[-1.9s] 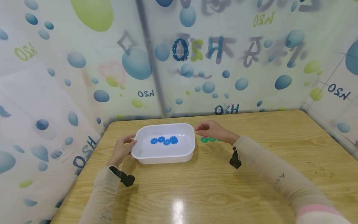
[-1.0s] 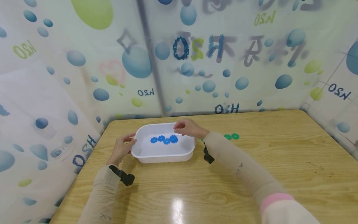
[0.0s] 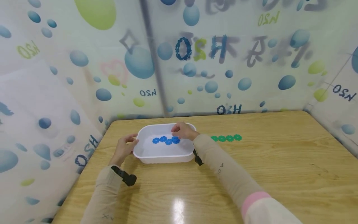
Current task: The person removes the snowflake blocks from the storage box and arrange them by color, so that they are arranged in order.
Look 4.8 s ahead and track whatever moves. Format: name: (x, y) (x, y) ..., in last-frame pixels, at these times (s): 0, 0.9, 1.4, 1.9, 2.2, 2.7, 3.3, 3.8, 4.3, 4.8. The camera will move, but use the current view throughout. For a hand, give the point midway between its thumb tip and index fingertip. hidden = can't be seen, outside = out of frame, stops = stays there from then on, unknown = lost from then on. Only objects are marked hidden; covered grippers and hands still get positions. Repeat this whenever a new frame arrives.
blue snowflake block: (176, 139) (176, 139) (176, 139) (174, 140) (174, 141) (174, 140) (173, 139) (172, 135) (184, 136) (205, 132)
right hand: (169, 133) (168, 135) (168, 138) (169, 140) (169, 141) (169, 142) (169, 139) (168, 135) (179, 134) (200, 130)

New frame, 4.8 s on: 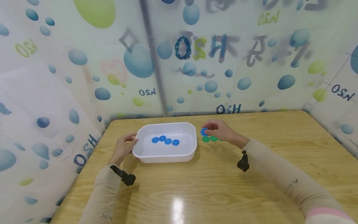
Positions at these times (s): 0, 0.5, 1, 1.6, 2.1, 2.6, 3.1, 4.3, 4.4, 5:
blue snowflake block: (205, 132) (209, 143) (209, 146) (209, 146) (208, 147) (208, 146) (208, 147) (208, 147) (208, 147) hidden
right hand: (200, 129) (205, 140) (205, 144) (205, 145) (205, 144) (205, 144) (205, 140) (178, 135) (176, 135) (168, 134)

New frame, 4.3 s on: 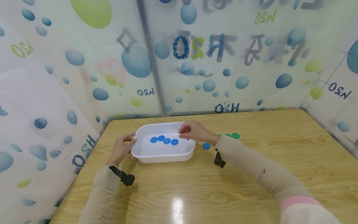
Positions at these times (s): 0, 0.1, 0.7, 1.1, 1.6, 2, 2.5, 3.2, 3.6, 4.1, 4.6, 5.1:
right hand: (177, 135) (175, 134) (167, 134) (166, 136) (167, 137) (167, 140) (168, 142) (168, 145) (168, 146) (169, 146) (166, 143) (169, 138)

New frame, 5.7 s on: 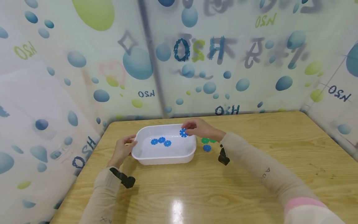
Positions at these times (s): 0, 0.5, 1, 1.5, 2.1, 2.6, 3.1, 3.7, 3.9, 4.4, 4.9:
blue snowflake block: (183, 133) (201, 135) (215, 142) (217, 144) (215, 146) stops
right hand: (180, 131) (199, 133) (212, 140) (214, 142) (214, 144) (213, 144) (213, 145) (214, 141) (212, 137) (195, 133) (177, 133)

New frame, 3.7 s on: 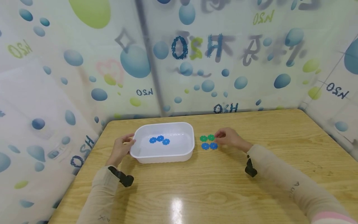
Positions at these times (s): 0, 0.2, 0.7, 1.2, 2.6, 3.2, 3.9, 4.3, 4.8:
right hand: (212, 139) (211, 135) (193, 131) (176, 131) (160, 136) (160, 137) (161, 141) (160, 144) (161, 146)

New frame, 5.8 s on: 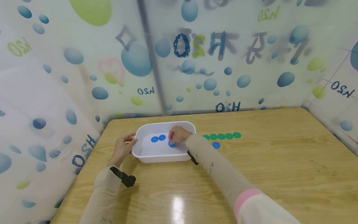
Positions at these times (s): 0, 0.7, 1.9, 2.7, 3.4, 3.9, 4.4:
blue snowflake block: (172, 144) (170, 136) (211, 136) (225, 142) stops
right hand: (167, 142) (167, 135) (209, 135) (222, 140) stops

